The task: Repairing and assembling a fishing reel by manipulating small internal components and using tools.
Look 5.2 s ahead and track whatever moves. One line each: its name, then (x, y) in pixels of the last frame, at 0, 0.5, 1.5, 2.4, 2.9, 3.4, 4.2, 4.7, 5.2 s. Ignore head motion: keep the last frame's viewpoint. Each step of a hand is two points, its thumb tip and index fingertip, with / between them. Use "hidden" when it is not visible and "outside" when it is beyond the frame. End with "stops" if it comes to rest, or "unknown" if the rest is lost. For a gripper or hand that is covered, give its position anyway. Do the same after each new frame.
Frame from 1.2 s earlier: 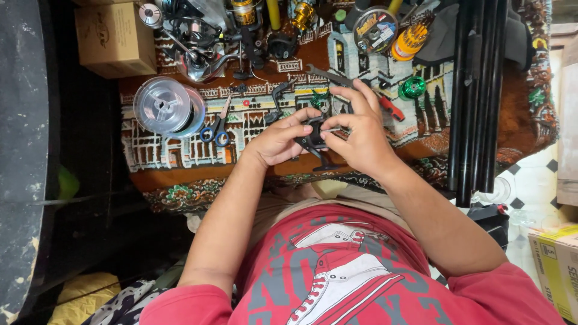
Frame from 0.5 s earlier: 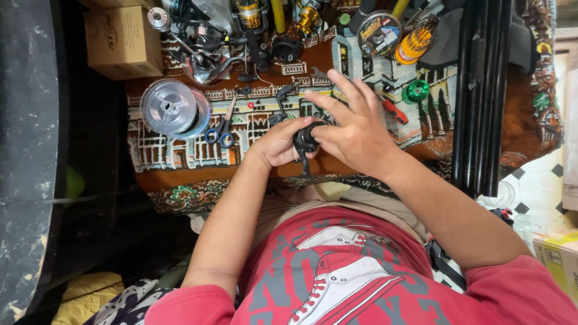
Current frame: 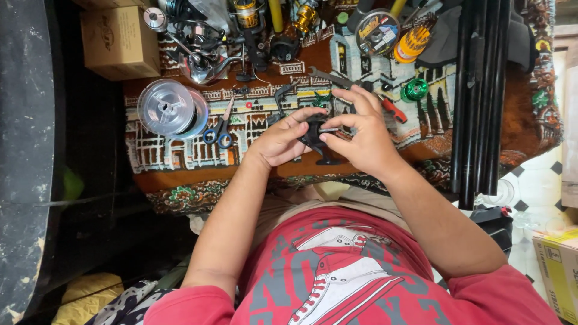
left hand: (306, 124)/(320, 109) (302, 116)/(318, 114) (304, 117)/(317, 111) (301, 111)/(314, 114) (303, 113)/(314, 112) (302, 110)/(314, 117) (304, 118)/(315, 113) stops

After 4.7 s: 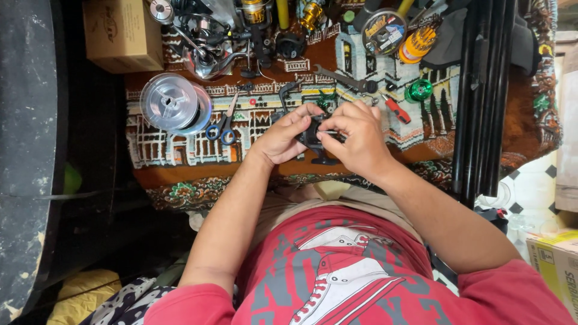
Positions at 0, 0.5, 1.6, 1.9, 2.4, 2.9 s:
black fishing reel body: (312, 135) (311, 135) (314, 123) stops
flat dark metal wrench: (342, 79) (342, 79) (349, 123) (340, 135) (334, 136) (328, 128)
left hand: (308, 117)/(319, 112) (308, 116)/(323, 114) (300, 112)/(312, 101) stops
right hand: (319, 134)/(321, 131) (318, 133)/(324, 128) (361, 131)/(352, 124) (344, 145)/(335, 132) (337, 142)/(328, 132) (337, 134)/(332, 125)

